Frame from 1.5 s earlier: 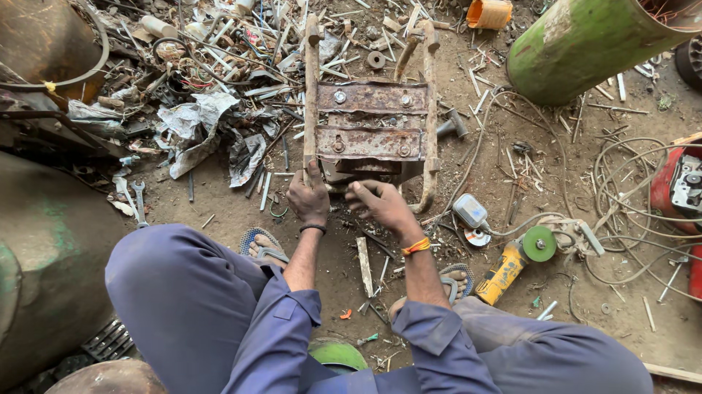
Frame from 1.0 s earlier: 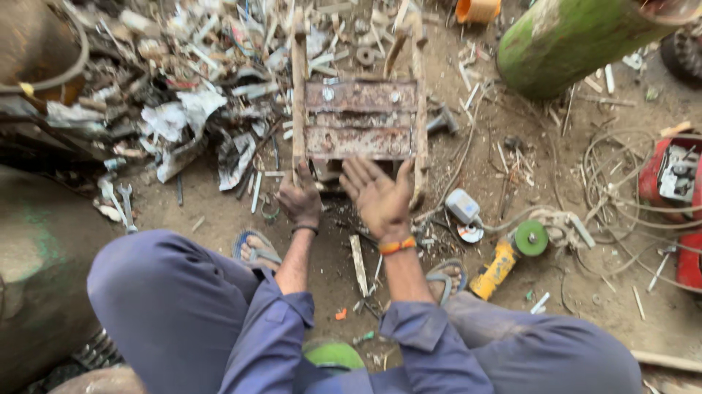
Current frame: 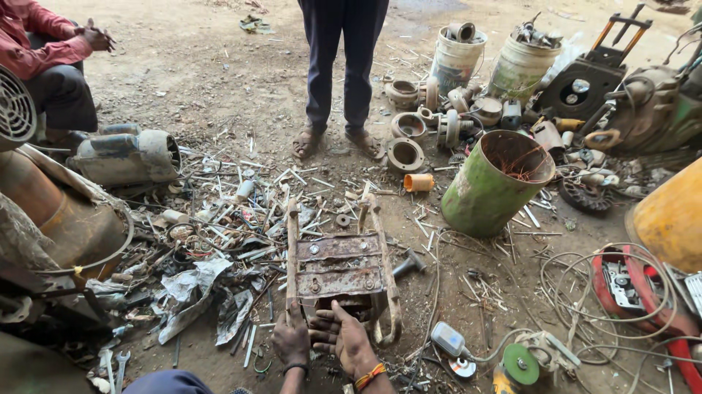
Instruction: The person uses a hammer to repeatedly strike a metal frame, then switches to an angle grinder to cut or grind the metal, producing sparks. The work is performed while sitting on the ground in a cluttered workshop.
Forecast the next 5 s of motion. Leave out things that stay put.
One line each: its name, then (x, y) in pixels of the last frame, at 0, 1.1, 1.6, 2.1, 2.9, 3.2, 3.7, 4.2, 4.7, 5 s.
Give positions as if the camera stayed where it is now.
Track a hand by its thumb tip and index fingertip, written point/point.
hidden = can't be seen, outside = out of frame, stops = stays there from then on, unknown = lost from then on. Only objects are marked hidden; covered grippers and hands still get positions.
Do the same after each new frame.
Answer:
yellow angle grinder with green disc: (509, 382) (509, 382) (509, 382) (497, 385) (503, 268) (411, 303) (432, 262) (409, 250) (379, 258) (375, 255)
left hand: (294, 302)/(291, 317) (291, 305)/(291, 316) (287, 310)/(284, 323) (284, 309)/(280, 322) (535, 368)/(515, 304) (453, 364)/(432, 319) (431, 324)/(412, 317) (440, 317)/(397, 309) (444, 316)/(410, 299) (439, 306)/(415, 300)

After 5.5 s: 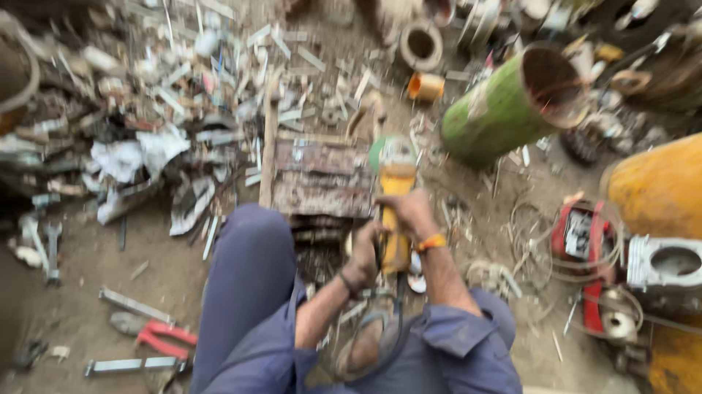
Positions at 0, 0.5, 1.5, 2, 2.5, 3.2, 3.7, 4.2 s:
left hand: (389, 222)/(395, 215) (371, 210)/(393, 235) (366, 213)/(383, 241) (371, 212)/(390, 239) (405, 260)/(392, 239) (416, 250)/(394, 230) stops
right hand: (376, 198)/(384, 192) (376, 205)/(386, 203) (372, 206)/(390, 204) (372, 205)/(387, 208) (371, 215)/(377, 212) (375, 204)/(382, 198) stops

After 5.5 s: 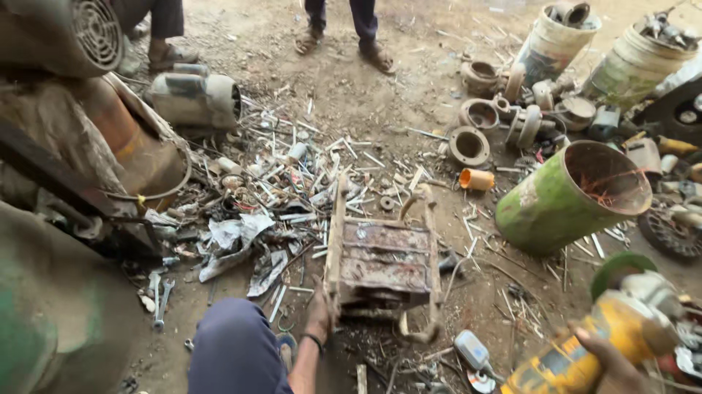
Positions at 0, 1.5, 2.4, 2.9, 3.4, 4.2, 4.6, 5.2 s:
yellow angle grinder with green disc: (592, 341) (526, 340) (447, 268) (420, 259) (416, 260) stops
left hand: (314, 279)/(335, 278) (284, 296)/(286, 292) (477, 331)/(442, 308) (447, 316)/(414, 298) (400, 276)/(428, 290) (398, 276)/(423, 295) (397, 276)/(426, 308) (397, 278)/(412, 305)
right hand: (595, 330)/(600, 316) (501, 329)/(509, 322) (429, 277)/(434, 274) (402, 271)/(407, 268) (402, 267)/(406, 265) stops

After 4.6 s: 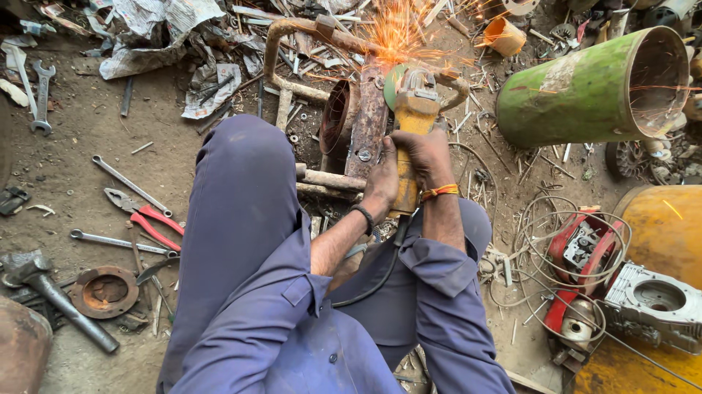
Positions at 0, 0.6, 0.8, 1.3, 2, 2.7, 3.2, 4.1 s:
yellow angle grinder with green disc: (412, 127) (408, 126) (405, 126) (402, 123) (399, 121) stops
left hand: (387, 140)/(401, 178) (383, 139)/(385, 169) (381, 135)/(379, 155) (373, 132)/(390, 160) (371, 131)/(388, 163) (369, 130)/(387, 159) (369, 130)/(385, 163) (369, 129)/(378, 156)
right hand: (393, 135)/(397, 126) (391, 133)/(394, 127) (385, 132)/(390, 126) (383, 128)/(390, 122) (379, 127)/(388, 127) stops

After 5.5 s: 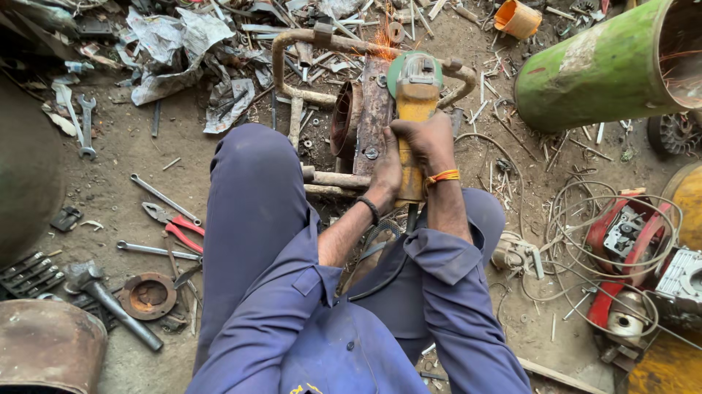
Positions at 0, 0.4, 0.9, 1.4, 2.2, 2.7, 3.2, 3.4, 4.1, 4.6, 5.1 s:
yellow angle grinder with green disc: (415, 114) (412, 115) (408, 117) (397, 114) (394, 112) (393, 111) (395, 112) stops
left hand: (387, 131)/(405, 150) (386, 129)/(401, 159) (382, 129)/(393, 146) (371, 130)/(392, 145) (367, 129)/(379, 147) (366, 130)/(384, 144) (369, 131)/(389, 142) stops
right hand: (395, 126)/(403, 119) (393, 125)/(399, 116) (389, 126)/(401, 121) (378, 122)/(399, 122) (374, 123)/(398, 121) (373, 123)/(398, 123) (376, 124)/(399, 118) stops

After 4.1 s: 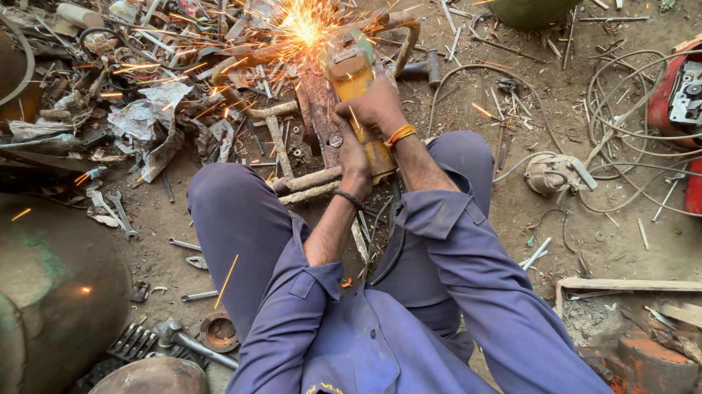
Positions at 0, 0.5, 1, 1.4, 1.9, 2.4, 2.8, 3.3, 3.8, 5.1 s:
yellow angle grinder with green disc: (354, 89) (356, 89) (357, 89) (381, 83) (369, 88) (372, 95) (363, 105) (366, 90) stops
left hand: (336, 119)/(370, 126) (336, 120)/(370, 122) (337, 120)/(366, 122) (360, 107)/(396, 135) (347, 109)/(383, 141) (363, 117)/(373, 123) (345, 123)/(366, 136) (346, 112)/(375, 144) stops
right hand: (338, 110)/(355, 97) (339, 111)/(366, 95) (342, 112)/(366, 97) (362, 99)/(366, 91) (350, 104)/(356, 97) (355, 112)/(371, 95) (346, 108)/(369, 87) (347, 106)/(354, 101) (347, 106)/(353, 99) (348, 109)/(356, 104)

